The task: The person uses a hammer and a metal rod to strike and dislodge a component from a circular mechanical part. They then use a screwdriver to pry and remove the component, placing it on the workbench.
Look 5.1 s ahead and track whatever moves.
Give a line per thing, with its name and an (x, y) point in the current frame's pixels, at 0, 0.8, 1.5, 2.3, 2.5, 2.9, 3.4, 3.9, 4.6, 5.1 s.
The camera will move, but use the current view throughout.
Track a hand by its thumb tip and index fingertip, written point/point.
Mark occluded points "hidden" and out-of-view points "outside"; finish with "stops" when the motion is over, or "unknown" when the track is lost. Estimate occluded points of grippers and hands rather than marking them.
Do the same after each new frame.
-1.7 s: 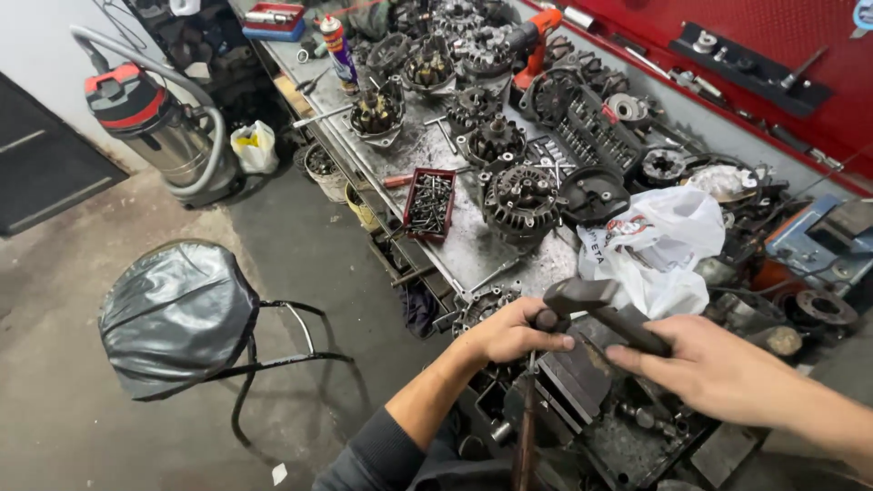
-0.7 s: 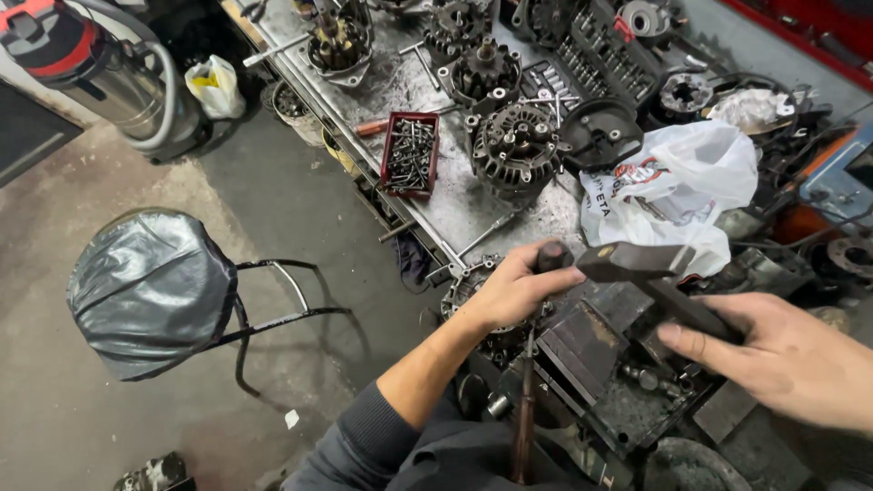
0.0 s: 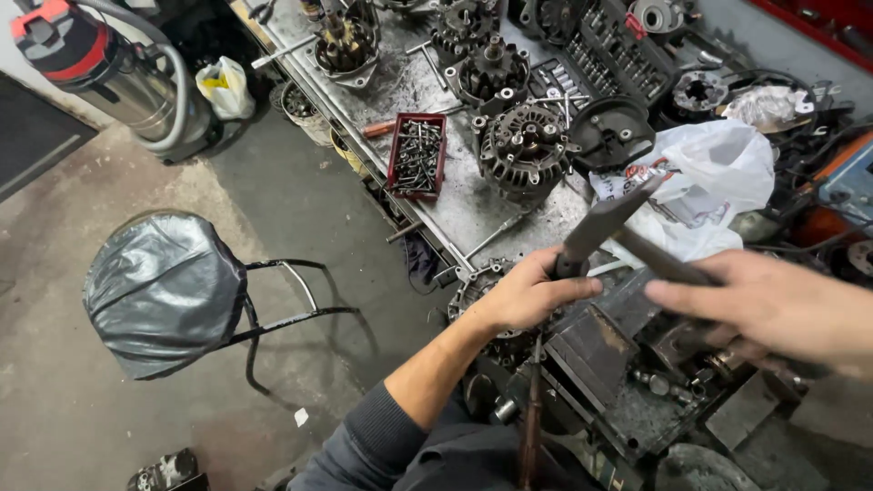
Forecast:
hammer with dark wooden handle: (648, 252) (724, 234) (720, 346) (572, 415) (581, 416) (629, 468) (636, 456) (633, 423) (609, 415) (627, 410)
dark-handled metal driver rod: (565, 267) (576, 266) (478, 307) (502, 306) (480, 283) (508, 366) (544, 376) (545, 367) stops
brown-handled screwdriver: (533, 409) (533, 409) (533, 409) (522, 429) (533, 418) (572, 424) (584, 411) (584, 393) stops
left hand: (593, 291)/(579, 291) (574, 243)/(584, 270) (468, 301)/(477, 319) (505, 306)/(520, 324) (511, 287)/(505, 304) (529, 376)/(519, 373) (567, 379)/(572, 384) (570, 366)/(573, 377) stops
right hand: (653, 291)/(678, 303) (736, 285)/(754, 317) (707, 407)/(709, 415) (519, 462)/(535, 434) (531, 459)/(545, 437) (582, 490)/(591, 485) (608, 482)/(622, 481) (618, 464)/(627, 455) (617, 459)/(617, 419) (609, 440)/(621, 453)

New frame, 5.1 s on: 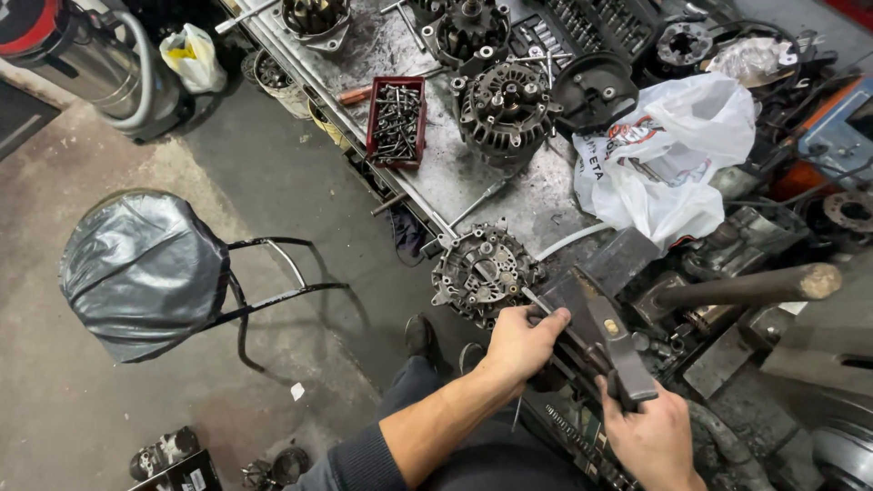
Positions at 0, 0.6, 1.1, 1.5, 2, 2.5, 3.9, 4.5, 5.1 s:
hammer with dark wooden handle: (621, 357) (629, 360) (685, 356) (690, 287) (807, 181) (780, 213) (749, 226) (705, 216) (762, 227)
dark-handled metal driver rod: (536, 318) (549, 309) (517, 281) (605, 285) (571, 237) (562, 245) hidden hidden hidden
brown-handled screwdriver: (578, 344) (589, 339) (611, 356) (634, 317) (608, 227) (588, 228) (589, 229) (568, 243) (610, 229)
left hand: (560, 316)/(566, 324) (572, 311)/(568, 321) (523, 303)/(528, 255) (588, 320)/(614, 284) (585, 265)/(585, 243) (570, 267)/(580, 242) (556, 259)/(569, 235) (537, 267)/(541, 253) (552, 266)/(574, 241)
right hand: (603, 387)/(614, 398) (594, 377)/(608, 375) (633, 394)/(648, 396) (642, 346)/(663, 323) (648, 230)/(716, 234) (618, 232)/(679, 246) (592, 210)/(650, 247) (535, 249)/(614, 261) (589, 226)/(657, 253)

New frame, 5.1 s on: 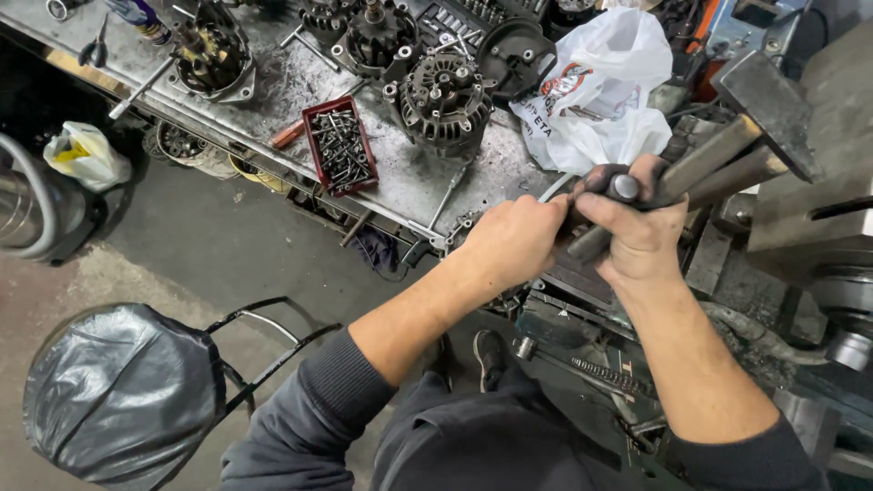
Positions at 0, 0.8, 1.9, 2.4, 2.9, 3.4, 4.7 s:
hammer with dark wooden handle: (720, 150) (744, 149) (724, 150) (725, 199) (675, 164) (793, 227) (666, 279)
brown-handled screwdriver: (600, 198) (614, 192) (603, 198) (597, 229) (603, 252) (625, 243) (598, 307)
round silver alternator housing: (491, 259) (491, 259) (491, 259) (493, 267) (487, 241) (478, 261) (478, 261)
left hand: (543, 245)/(552, 215) (547, 230)/(559, 207) (541, 241)/(550, 219) (531, 246)/(539, 238) (548, 251)/(551, 244) (558, 240)/(561, 234) (581, 317)/(576, 304)
right hand: (569, 198)/(638, 202) (593, 180)/(657, 191) (569, 193)/(637, 203) (559, 217)/(629, 238) (581, 304)/(638, 246) (663, 285)/(717, 266) (595, 328)/(631, 315)

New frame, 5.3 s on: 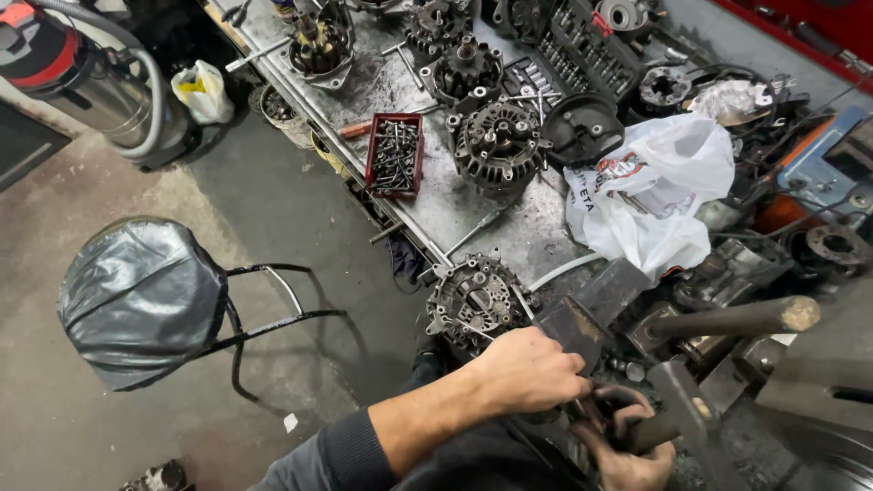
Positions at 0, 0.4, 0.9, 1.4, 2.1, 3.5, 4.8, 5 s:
hammer with dark wooden handle: (675, 423) (707, 426) (678, 415) (655, 438) (716, 395) (646, 269) (597, 486) outside
dark-handled metal driver rod: (498, 341) (507, 339) (495, 344) (487, 339) (509, 328) (429, 202) (516, 209) (528, 226)
brown-handled screwdriver: (587, 402) (601, 404) (582, 413) (575, 405) (597, 401) (568, 233) (572, 218) (572, 218)
left hand: (565, 384)/(559, 385) (580, 386)/(577, 383) (560, 391)/(554, 391) (559, 384)/(556, 386) (580, 386)/(569, 383) (424, 192)/(447, 187) (521, 218)/(518, 239) (529, 240)/(523, 257)
right hand: (576, 427)/(621, 442) (603, 435)/(646, 449) (581, 444)/(606, 425) (577, 434)/(607, 431) (609, 425)/(658, 434) (607, 270)/(598, 255) (550, 452)/(544, 461) (496, 470)/(495, 479)

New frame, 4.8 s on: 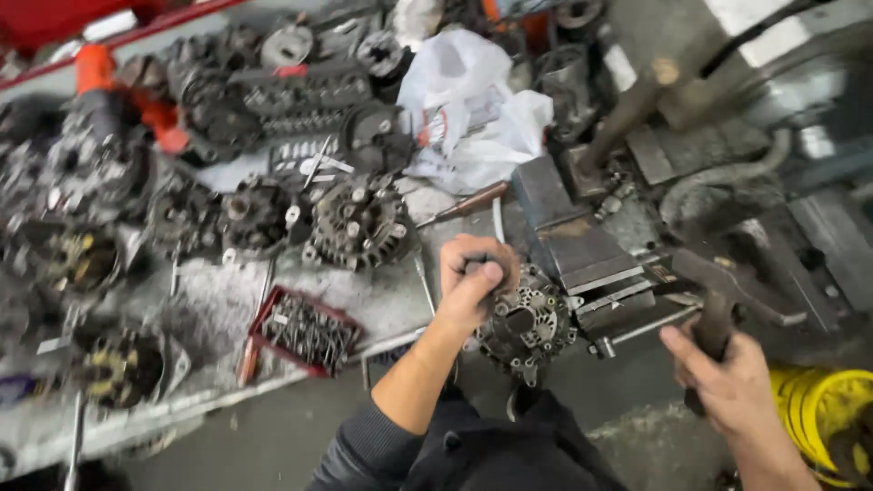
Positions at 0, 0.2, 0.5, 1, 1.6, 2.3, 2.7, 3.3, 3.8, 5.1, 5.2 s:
hammer with dark wooden handle: (718, 314) (718, 384) (691, 440) (672, 438) (646, 442) (660, 366) (635, 308) (691, 317) (621, 333) (697, 365) (701, 377)
dark-handled metal driver rod: (479, 269) (497, 265) (495, 273) (481, 266) (496, 267) (533, 249) (558, 288) (557, 290) (555, 297) (562, 271) (549, 281)
left hand: (497, 270)/(506, 281) (517, 273)/(523, 284) (513, 282)/(519, 291) (501, 279)/(507, 288) (513, 281)/(516, 290) (548, 274)/(529, 275) (559, 317)/(546, 306) (555, 321)/(536, 305) (554, 325)/(539, 306) (559, 290)/(559, 298) (546, 299)/(537, 307)
right hand: (674, 338)/(678, 346) (672, 392)/(679, 397) (641, 441)/(647, 445) (624, 443)/(629, 449) (598, 449)/(603, 459) (633, 384)/(618, 398) (601, 350)/(625, 399) (618, 356)/(640, 395) (590, 367)/(613, 418) (657, 407)/(675, 443) (658, 414)/(678, 448)

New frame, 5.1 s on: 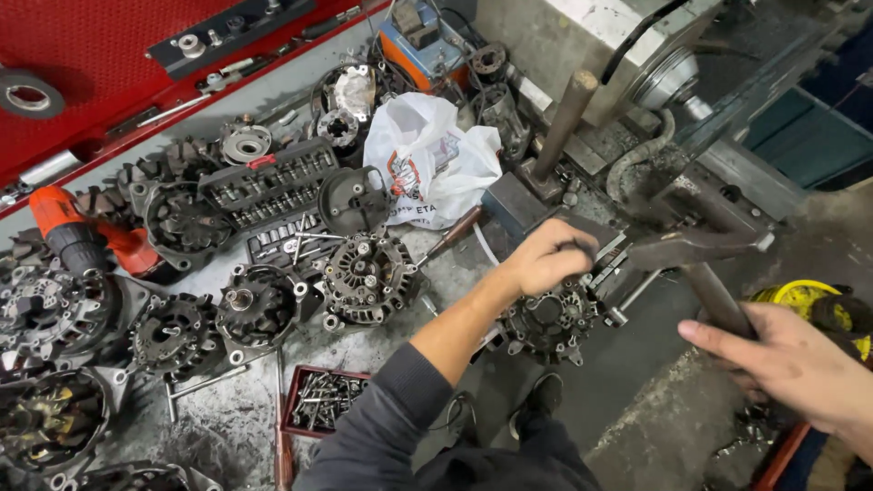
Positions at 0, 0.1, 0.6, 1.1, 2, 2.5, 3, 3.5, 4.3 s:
hammer with dark wooden handle: (709, 286) (717, 295) (721, 345) (690, 375) (648, 390) (648, 406) (658, 398) (653, 391) (640, 369)
dark-handled metal driver rod: (576, 248) (569, 260) (464, 259) (462, 279) (497, 306) (482, 314) (461, 299) (487, 296) (473, 285)
left hand: (580, 264)/(581, 272) (573, 275)/(567, 286) (476, 255)/(477, 267) (466, 275)/(469, 287) (485, 320)/(482, 310) (496, 315)/(493, 313) (474, 310)/(462, 305) (492, 303)/(480, 294) (478, 289)/(480, 269)
right hand: (697, 335)/(725, 358) (699, 341)/(728, 362) (707, 384)/(709, 394) (680, 408)/(691, 422) (645, 423)/(644, 433) (642, 435)/(643, 443) (652, 427)/(667, 443) (644, 417)/(653, 432) (637, 392)/(645, 411)

